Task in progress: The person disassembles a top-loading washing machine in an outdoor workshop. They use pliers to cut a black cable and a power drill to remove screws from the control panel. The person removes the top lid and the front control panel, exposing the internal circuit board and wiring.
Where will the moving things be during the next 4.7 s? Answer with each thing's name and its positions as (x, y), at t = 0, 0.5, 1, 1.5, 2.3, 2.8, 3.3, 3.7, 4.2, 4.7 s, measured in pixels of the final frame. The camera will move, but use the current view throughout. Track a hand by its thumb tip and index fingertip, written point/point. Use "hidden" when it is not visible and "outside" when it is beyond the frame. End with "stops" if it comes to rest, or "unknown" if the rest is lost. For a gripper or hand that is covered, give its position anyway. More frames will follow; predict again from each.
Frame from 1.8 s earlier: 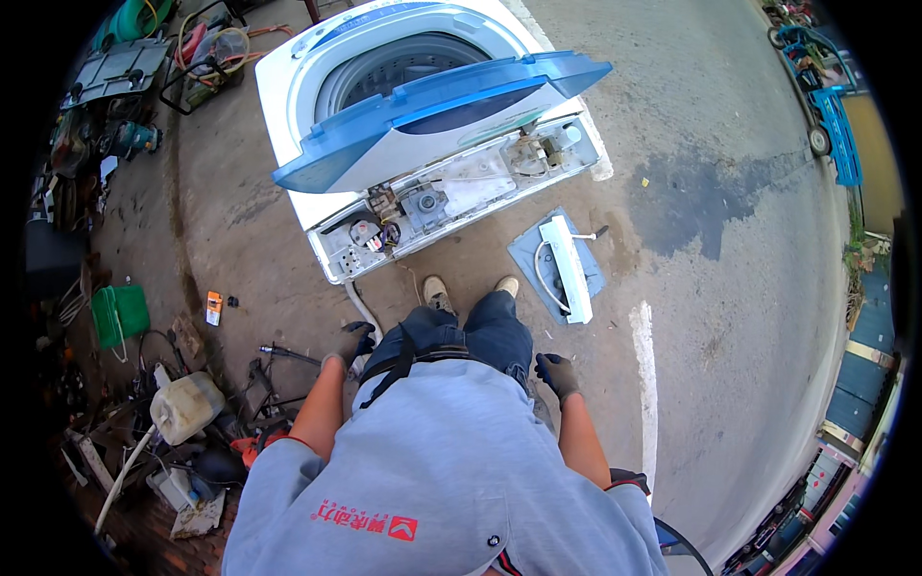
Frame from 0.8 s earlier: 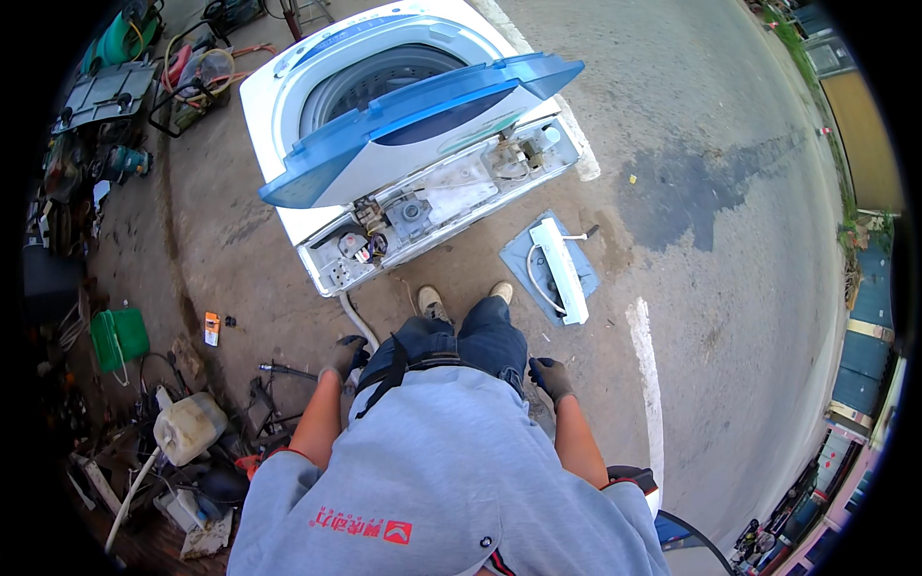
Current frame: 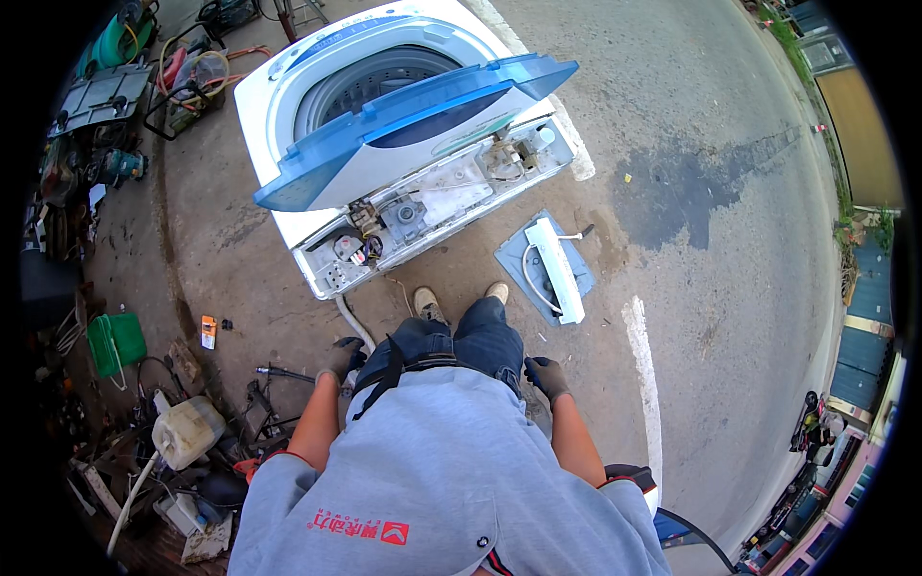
left hand: (358, 339)/(362, 341) (388, 313)/(388, 317) (489, 179)/(494, 160) (486, 172)/(488, 161) (497, 157)/(498, 145) (486, 166)/(487, 156) (485, 169)/(490, 160) (470, 234)/(473, 236) (319, 364)/(322, 366) (355, 374)/(360, 376)
right hand: (526, 359)/(525, 365) (528, 360)/(528, 365) (536, 381)/(532, 386) (534, 377)/(531, 382) (532, 381)/(529, 386) (534, 380)/(530, 385) (535, 373)/(531, 378) (530, 382)/(527, 387) (531, 352)/(528, 359) (542, 355)/(541, 361)

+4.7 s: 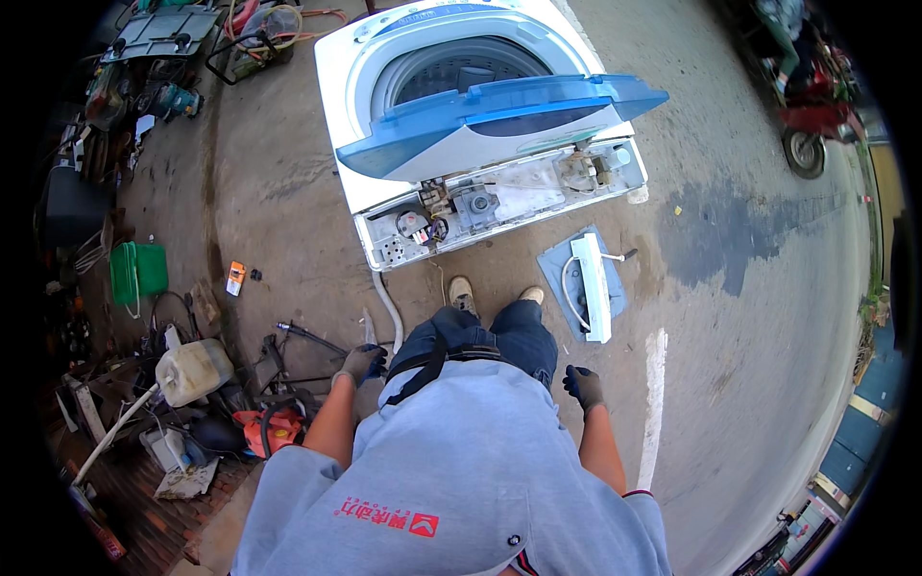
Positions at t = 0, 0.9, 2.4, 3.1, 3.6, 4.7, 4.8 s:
blue and white folding washer lid: (497, 122) (497, 122) (527, 112) (474, 112) (480, 115) stops
left hand: (382, 348)/(386, 352) (375, 342)/(381, 344) (437, 163)/(453, 101) (412, 90)/(400, 72) (473, 88)/(447, 70) (471, 88)/(444, 77) (472, 86)/(446, 79)
right hand: (568, 366)/(565, 372) (563, 371)/(562, 375) (541, 375)/(536, 379) (556, 394)/(550, 396) (582, 371)/(575, 374) (574, 368)/(569, 371) (574, 369)/(568, 373)

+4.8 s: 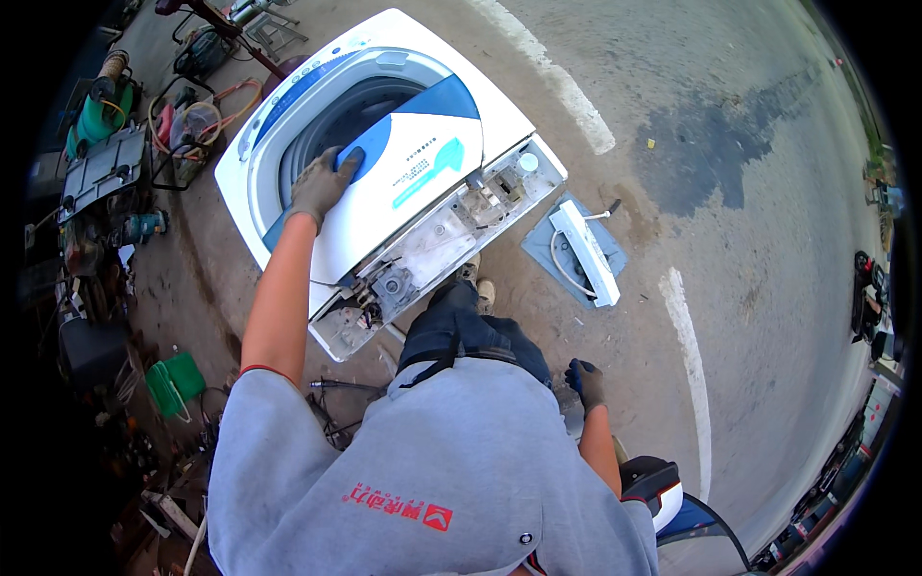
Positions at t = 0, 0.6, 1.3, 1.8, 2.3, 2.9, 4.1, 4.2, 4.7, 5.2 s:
blue and white folding washer lid: (389, 168) (387, 170) (388, 174) (387, 173) (387, 173) (366, 186) stops
left hand: (356, 154)/(336, 149) (358, 151)/(327, 140) (359, 149)/(337, 152) (360, 154)/(335, 153) (360, 150)/(341, 147) (356, 334)/(345, 324) (372, 334)/(363, 323) (371, 333)/(359, 320) (370, 321)/(358, 318) (375, 329)/(362, 324)
right hand: (572, 360)/(570, 363) (571, 354)/(570, 356) (576, 354)/(574, 358) (575, 348)/(572, 352) (578, 347)/(575, 351) (562, 336)/(559, 340) (557, 371)/(557, 373) (557, 369)/(557, 371) (565, 352)/(565, 353) (502, 344)/(505, 331)

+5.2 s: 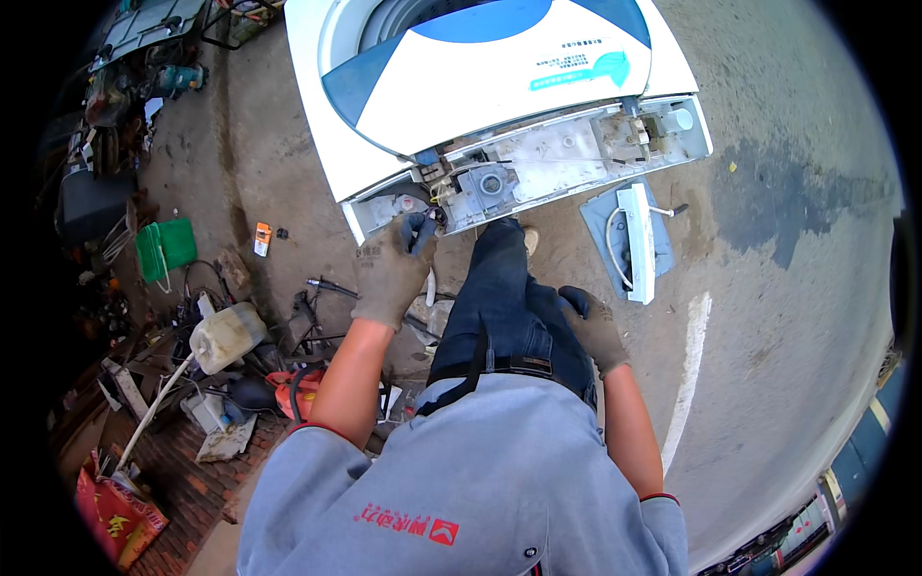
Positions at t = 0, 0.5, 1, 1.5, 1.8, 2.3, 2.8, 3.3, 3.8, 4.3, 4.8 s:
left hand: (430, 236)/(414, 226) (345, 177)/(331, 155) (337, 136)/(331, 115) (335, 137)/(330, 116) (338, 136)/(331, 117) (334, 133)/(332, 111) (337, 137)/(324, 116) (341, 135)/(329, 116) (344, 132)/(332, 113) stops
right hand: (561, 304)/(565, 290) (458, 255)/(476, 215) (445, 248)/(459, 227) (449, 234)/(471, 221) (453, 223)/(452, 226) (472, 217)/(472, 226) (465, 216)/(467, 225) (480, 212)/(466, 213) (457, 229)/(467, 225) (476, 211)/(463, 214) (489, 194)/(474, 197)

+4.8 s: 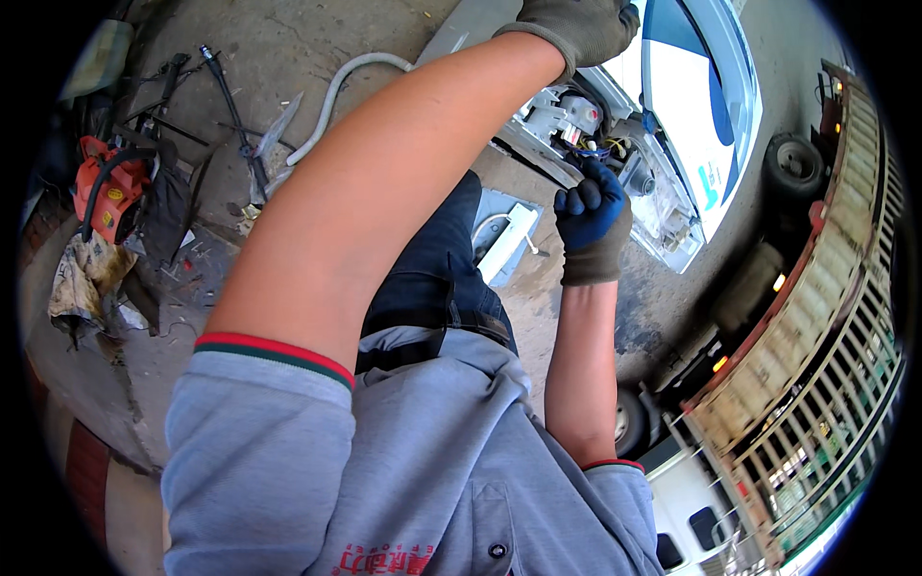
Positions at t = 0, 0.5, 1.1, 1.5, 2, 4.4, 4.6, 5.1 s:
left hand: (626, 9)/outside (626, 15)/outside (614, 6)/outside (596, 3)/outside (583, 8)/outside unknown
right hand: (599, 168)/(580, 153) (591, 174)/(569, 161) (562, 157)/(545, 155) (554, 229)/(558, 207) (558, 220)/(555, 193) unknown

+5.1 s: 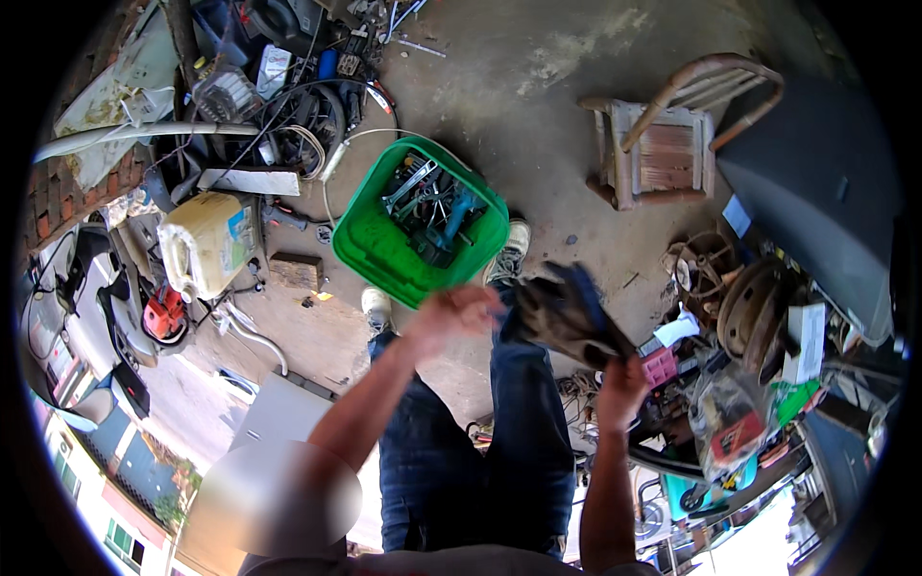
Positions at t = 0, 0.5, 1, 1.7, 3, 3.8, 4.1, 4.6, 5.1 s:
black-handled scissors: hidden hidden hidden (439, 228) (273, 498) (276, 504) (267, 482) (263, 488) (278, 488)
pair of grey and blue work gloves: (568, 317) (680, 280) (690, 196) (668, 179) (668, 179) hidden hidden hidden hidden
left hand: (478, 300)/(488, 297) (446, 211)/(444, 211) (457, 209)/(457, 205) (447, 230)/(441, 236) (282, 521)/(296, 529) (279, 522)/(273, 516) (278, 504)/(276, 499) (292, 499)/(291, 494) (297, 497)/(298, 494)
right hand: (613, 361)/(610, 356) (716, 312)/(717, 297) (700, 241)/(708, 231) (581, 324)/(581, 318) (309, 508)/(277, 474) (279, 495)/(283, 490) (272, 488)/(275, 483) (272, 494)/(273, 489) (285, 492)/(282, 487)

